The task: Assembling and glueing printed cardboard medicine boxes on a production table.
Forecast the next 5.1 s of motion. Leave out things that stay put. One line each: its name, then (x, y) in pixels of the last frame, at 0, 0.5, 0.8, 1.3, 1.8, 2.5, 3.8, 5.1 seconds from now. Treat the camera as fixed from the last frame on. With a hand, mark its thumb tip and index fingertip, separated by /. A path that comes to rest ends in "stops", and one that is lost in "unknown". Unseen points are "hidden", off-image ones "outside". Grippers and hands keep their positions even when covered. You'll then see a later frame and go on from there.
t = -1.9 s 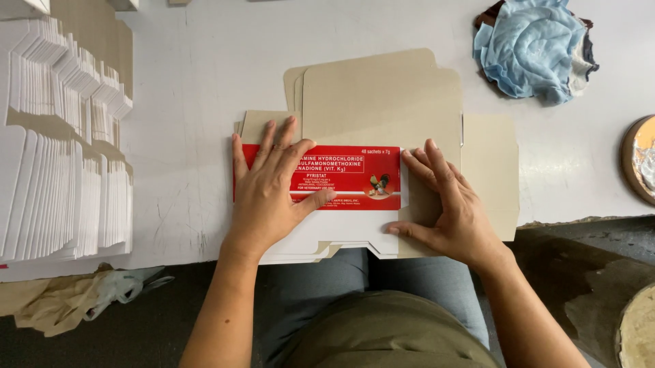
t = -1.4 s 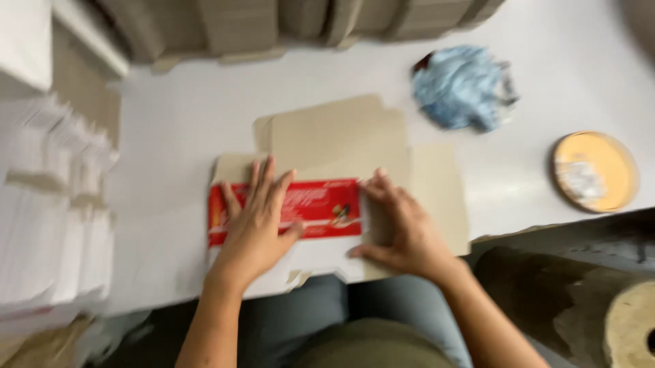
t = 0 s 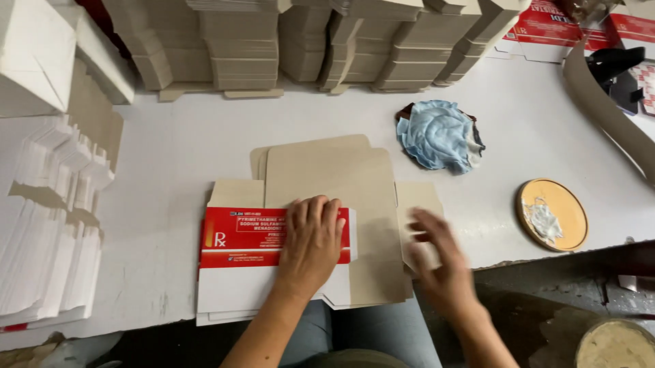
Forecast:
red and white printed cardboard box blank: (322, 225) (318, 221) (317, 223) (317, 225) (315, 227) (308, 225) (315, 225) (313, 236)
left hand: (344, 221)/(334, 202) (338, 218)/(333, 203) (334, 217)/(331, 202) (336, 218)/(332, 206) (333, 218)/(330, 205) (332, 221)/(329, 200) (341, 256)/(312, 210) (358, 265)/(349, 215)
right hand: (409, 244)/(412, 213) (351, 236)/(348, 209) (347, 239)/(344, 210) (353, 287)/(350, 255) (358, 289)/(356, 265) (366, 265)/(377, 205) (330, 278)/(363, 200) (389, 22)/outside

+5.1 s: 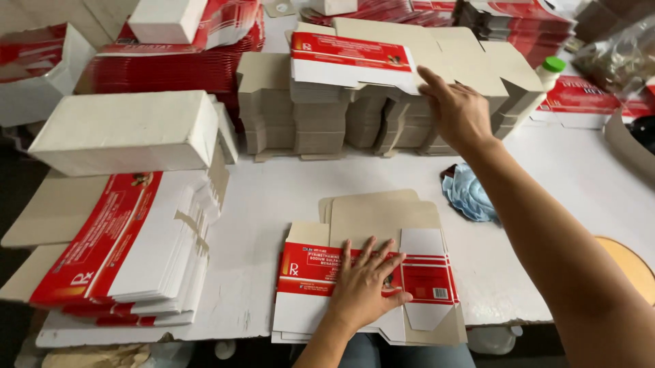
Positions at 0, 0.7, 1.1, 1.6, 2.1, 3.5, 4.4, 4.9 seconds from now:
red and white printed cardboard box blank: (409, 63) (413, 107) (375, 260) (375, 264) (378, 266) (384, 266) (392, 265) (402, 258)
light blue cloth pad: (469, 194) (469, 194) (469, 194) (469, 194) (469, 194) (513, 188) (501, 192) (501, 192)
left hand: (414, 299)/(402, 252) (411, 299)/(398, 253) (330, 265)/(324, 235) (289, 250)/(289, 229) (339, 262)/(321, 244) (338, 253)/(322, 239) (340, 252)/(324, 238) (342, 249)/(321, 230)
right hand: (428, 97)/(422, 67) (464, 148)/(463, 108) (416, 291)/(421, 241) (408, 293)/(427, 246) (411, 292)/(436, 245) (485, 199)/(480, 170) (421, 280)/(446, 231) (424, 281)/(455, 233)

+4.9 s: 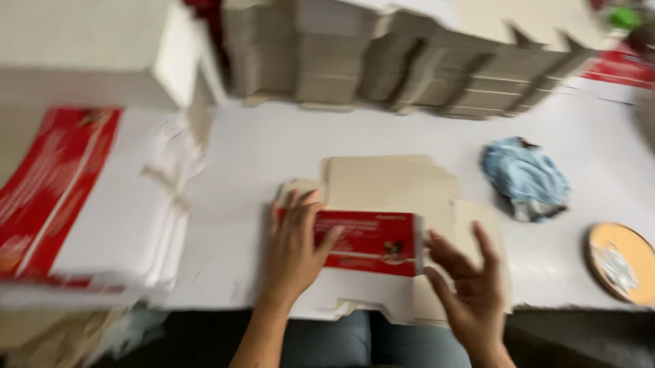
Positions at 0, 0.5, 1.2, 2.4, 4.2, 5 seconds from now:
red and white printed cardboard box blank: (394, 233) (390, 237) (381, 234) (394, 226) stops
crumpled beige rag: (46, 339) (46, 339) (46, 339) outside (43, 328) (33, 325)
left hand: (340, 228)/(318, 204) (329, 238)/(308, 215) (346, 247)/(321, 216) (45, 350)/(9, 334) (102, 306)/(40, 335) (85, 315)/(46, 331)
right hand: (431, 272)/(474, 222) (511, 238)/(518, 239) (391, 298)/(427, 226) (499, 242)/(499, 252) unknown

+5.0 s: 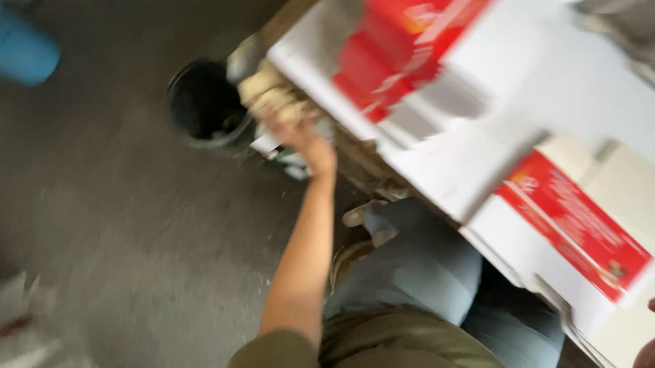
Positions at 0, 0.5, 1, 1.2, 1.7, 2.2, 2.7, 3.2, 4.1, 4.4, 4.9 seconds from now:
red and white printed cardboard box blank: (604, 245) (604, 245) (599, 234) (597, 236) (595, 242) (566, 223) (558, 221) (583, 238) stops
crumpled beige rag: (272, 94) (384, 136) stops
left hand: (305, 114)/(277, 105) (489, 181)/(494, 161) (600, 200)/(603, 172) (604, 217)/(599, 180) (604, 232)/(598, 186) outside outside outside outside stops

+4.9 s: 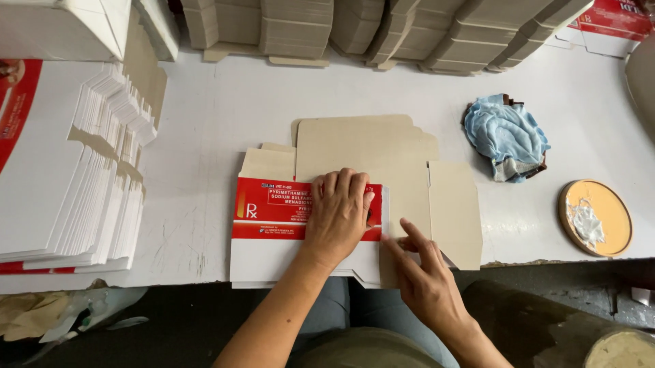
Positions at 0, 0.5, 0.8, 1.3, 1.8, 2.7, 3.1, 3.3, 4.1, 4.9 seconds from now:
red and white printed cardboard box blank: (354, 202) (357, 204) (346, 206) (348, 203) (350, 200) (356, 206) (359, 205) (355, 202) (352, 204) (327, 213)
light blue cloth pad: (506, 137) (506, 137) (506, 137) (506, 137) (506, 137) (506, 137) (513, 152) (489, 151) (323, 219) (421, 165)
left hand: (373, 195)/(364, 184) (372, 198)/(368, 180) (368, 200)/(364, 180) (337, 201)/(324, 186) (357, 225)/(324, 187) (375, 211)/(383, 180) (515, 172)/(527, 161) (506, 156)/(519, 155) (372, 227)/(369, 203) (456, 196)/(497, 164)
right hand: (406, 263)/(388, 240) (494, 254)/(532, 216) (403, 228)/(424, 178) (390, 222)/(404, 181) (363, 254)/(407, 178) (391, 226)/(420, 177) (393, 234)/(403, 193) (390, 236)/(401, 201) (394, 225)/(411, 181) (390, 234)/(391, 200)

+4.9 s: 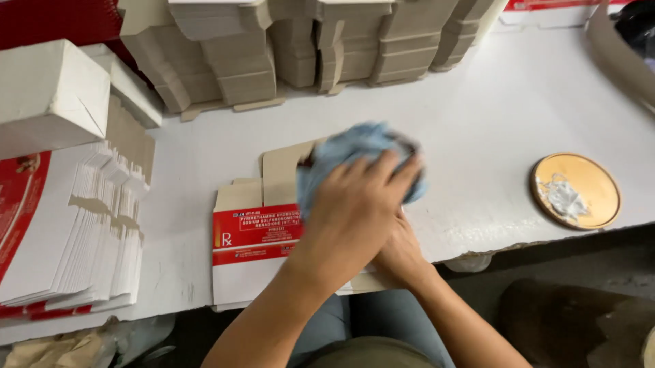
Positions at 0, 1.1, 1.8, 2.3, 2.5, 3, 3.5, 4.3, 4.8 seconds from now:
red and white printed cardboard box blank: hidden outside (342, 213) (337, 208) (338, 209) (341, 213) (340, 212) (329, 216) (327, 217)
light blue cloth pad: (360, 169) (428, 133) stops
left hand: (384, 192)/(411, 158) (354, 256)/(341, 204) (197, 216)/(193, 189) (282, 233)/(263, 207) (287, 237)/(264, 204) (294, 220)/(270, 203) (301, 232)/(273, 204) (344, 210)/(328, 201) (345, 211)/(328, 203)
right hand: (364, 236)/(359, 205) (365, 37)/outside (354, 246)/(355, 199) (347, 268)/(357, 197) (347, 272)/(357, 198) (347, 271)/(359, 196) (346, 272)/(358, 195) (481, 223)/(519, 195) (549, 227)/(574, 209)

